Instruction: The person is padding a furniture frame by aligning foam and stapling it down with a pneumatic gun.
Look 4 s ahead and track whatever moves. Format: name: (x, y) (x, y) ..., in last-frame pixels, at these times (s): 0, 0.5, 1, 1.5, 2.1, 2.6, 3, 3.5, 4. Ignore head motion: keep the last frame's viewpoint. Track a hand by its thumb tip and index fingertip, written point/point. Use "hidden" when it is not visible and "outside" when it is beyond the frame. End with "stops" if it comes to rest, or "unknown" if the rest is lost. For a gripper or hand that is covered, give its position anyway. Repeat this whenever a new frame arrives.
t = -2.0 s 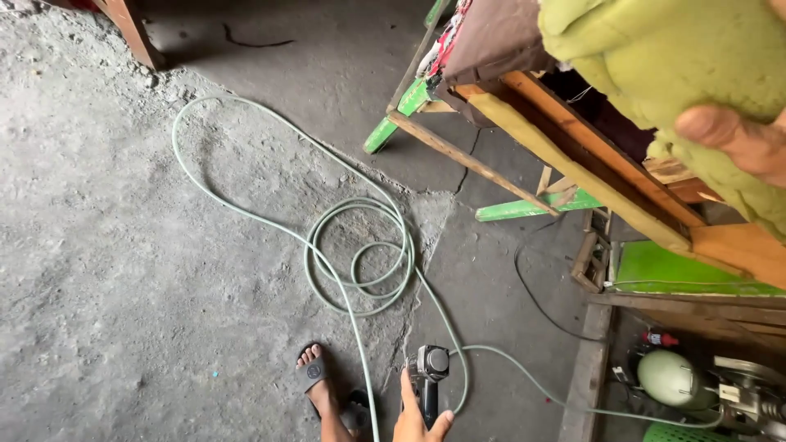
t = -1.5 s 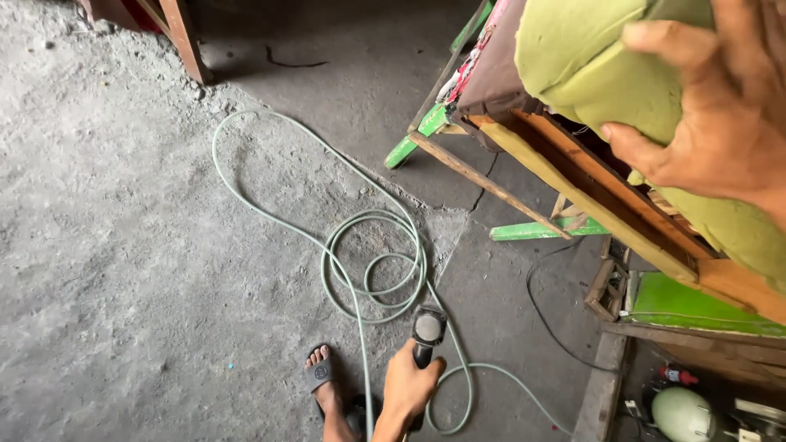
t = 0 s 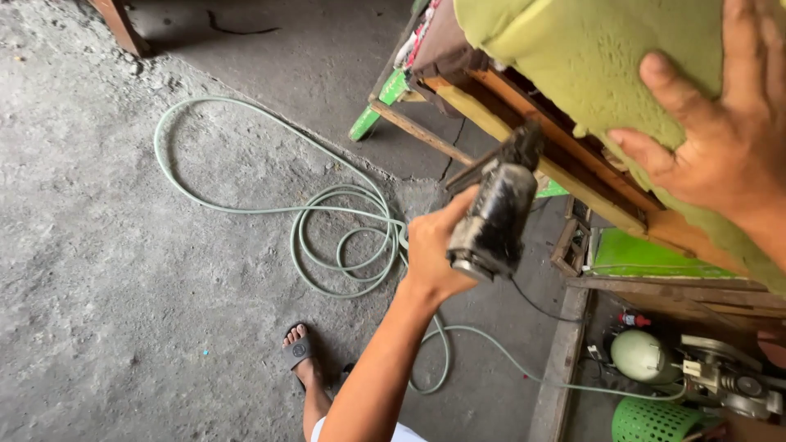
black pneumatic staple gun: (494, 206) (555, 214) (559, 216) (610, 270) (623, 249) (656, 307) (661, 290) (663, 319) (673, 309)
large green foam sheet: (620, 80) (630, 91) (663, 117) (685, 152) (716, 165) (709, 174) (714, 175) (693, 188) (672, 180)
left hand: (500, 237)/(490, 188) (546, 243)/(544, 200) (556, 254)/(550, 203) (599, 297)/(599, 252) (616, 275)/(607, 240) (647, 325)/(642, 284) (657, 309)/(649, 276) (659, 338)/(658, 297) (668, 334)/(663, 291)
right hand: (608, 136)/(655, 67) (595, 126)/(642, 72) (669, 204)/(729, 147) (664, 196)/(718, 161) (710, 220)/(751, 164) (718, 230)/(780, 205) (716, 241)/(774, 203) (746, 277)/outside (754, 291)/(770, 203)

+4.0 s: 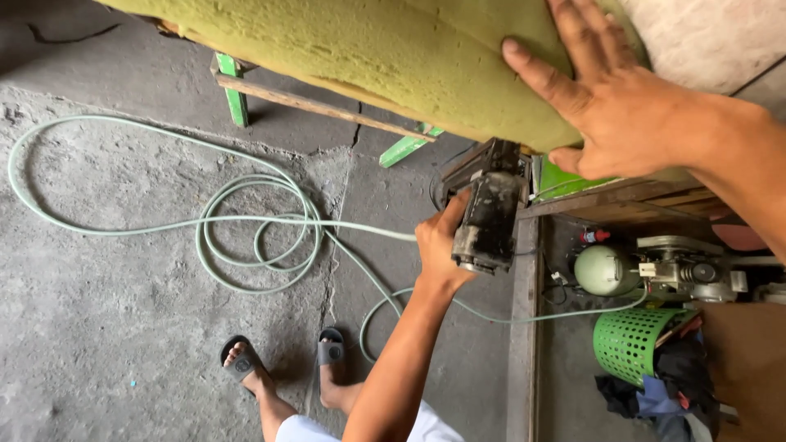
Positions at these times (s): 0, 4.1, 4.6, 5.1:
black pneumatic staple gun: (486, 211) hidden outside outside
large green foam sheet: (405, 55) outside stops

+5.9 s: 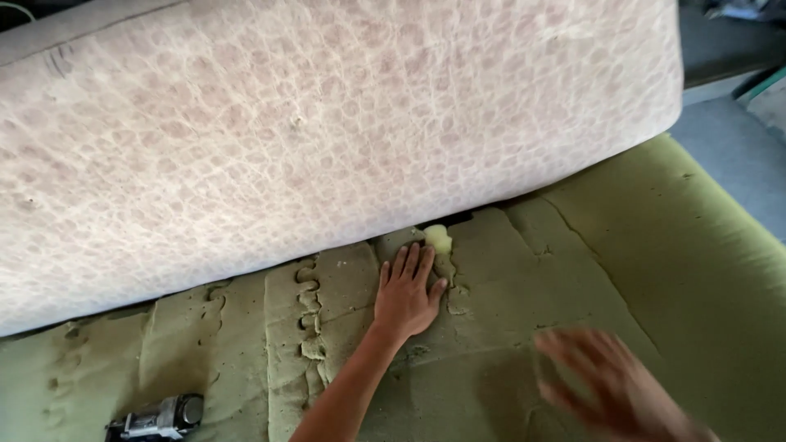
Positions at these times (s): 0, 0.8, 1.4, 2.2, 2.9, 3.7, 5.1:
large green foam sheet: (454, 338) (452, 326) (460, 323) (458, 337) (457, 372) stops
left hand: (443, 281)/(431, 248) (445, 233)/(440, 250) (440, 226)/(439, 245) (445, 238)/(449, 234) (431, 255)/(420, 240) (413, 261)/(397, 244) (376, 254)/(361, 243)
right hand: (558, 381)/(546, 336) (459, 258)/(466, 255) (459, 260)/(463, 238) (461, 264)/(479, 231) (458, 254)/(450, 229) (449, 262)/(438, 241) (461, 396)/(461, 343)

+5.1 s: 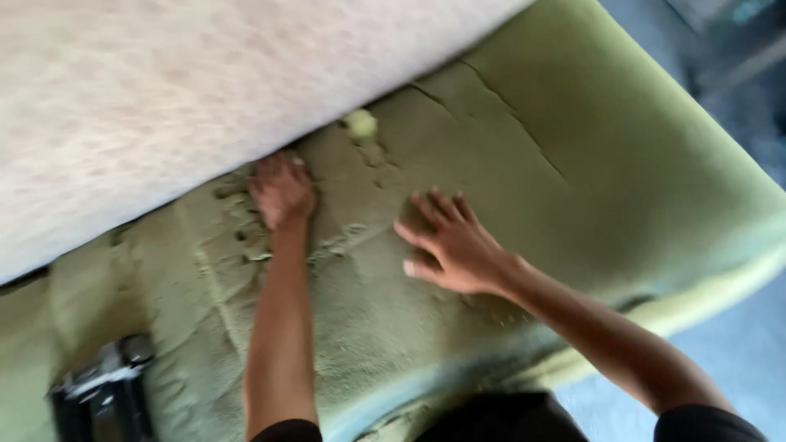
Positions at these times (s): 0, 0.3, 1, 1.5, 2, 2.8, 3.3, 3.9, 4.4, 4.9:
large green foam sheet: (393, 246) (393, 246) (393, 246) (393, 246) (396, 268) (403, 271) (402, 259) (390, 259) (368, 264) (364, 269)
left hand: (299, 163)/(281, 155) (300, 163)/(280, 152) (485, 407)/(484, 366) (522, 399)/(533, 369) (516, 382)/(516, 333) (520, 363)/(499, 324) (510, 351)/(495, 323) (521, 368)/(508, 342) (544, 363)/(521, 352) (549, 363)/(528, 351)
right hand: (407, 265)/(399, 221) (475, 377)/(466, 318) (488, 379)/(481, 319) (576, 349)/(550, 346) (594, 366)/(559, 334) (550, 357)/(538, 319) (540, 373)/(517, 332) (517, 321)/(490, 303) (532, 339)/(507, 311) (534, 338)/(515, 313)

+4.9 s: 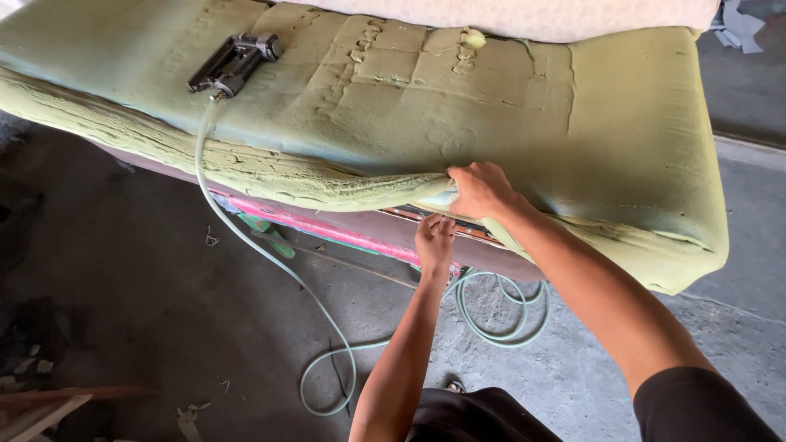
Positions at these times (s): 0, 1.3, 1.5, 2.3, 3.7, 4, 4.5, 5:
black pneumatic staple gun: (233, 64) (233, 64) (233, 64) (233, 64) (405, 267) (424, 223) (428, 222) (434, 225)
large green foam sheet: (399, 123) (400, 123) (400, 125) (369, 128) (405, 154) (406, 161) (404, 162) (398, 157)
left hand: (447, 220)/(443, 216) (442, 204)/(435, 214) (425, 205)/(423, 213) (272, 84)/(247, 58) (410, 286)/(415, 285) (429, 251)/(425, 262) (434, 248)/(436, 254) (435, 256)/(435, 268)
right hand: (453, 207)/(456, 186) (447, 195)/(456, 180) (447, 198)/(457, 180) (449, 192)/(448, 181) (444, 203)/(450, 184) (446, 200)/(456, 196) (457, 207)/(458, 194) (486, 223)/(490, 213)

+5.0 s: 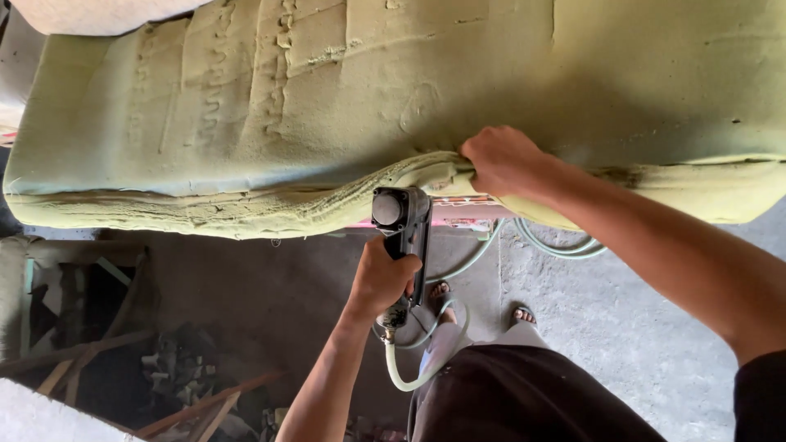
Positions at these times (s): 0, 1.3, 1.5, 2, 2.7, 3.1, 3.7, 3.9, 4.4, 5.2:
black pneumatic staple gun: (403, 233) (438, 221) (453, 241) (489, 216) (375, 339) (347, 337) (320, 342) (310, 336) (301, 335) outside
large green foam sheet: (387, 117) (402, 112) (407, 118) (406, 127) (390, 104) (390, 104) (348, 102) (321, 114) (187, 177) (187, 177)
left hand: (415, 265)/(414, 283) (445, 258)/(446, 257) (461, 275)/(461, 272) (492, 253)/(486, 255) (391, 359)/(388, 364) (358, 354)/(358, 353) (321, 359)/(323, 355) (309, 356)/(310, 353) (303, 354)/(301, 354) outside
right hand: (479, 187)/(482, 172) (531, 178)/(514, 155) (524, 172)/(507, 157) (524, 167)/(512, 163) (515, 270)/(474, 209) (386, 261)/(333, 227) (315, 180)/(292, 162) (314, 180)/(295, 160) (309, 225)/(289, 185) (284, 218)/(284, 178)

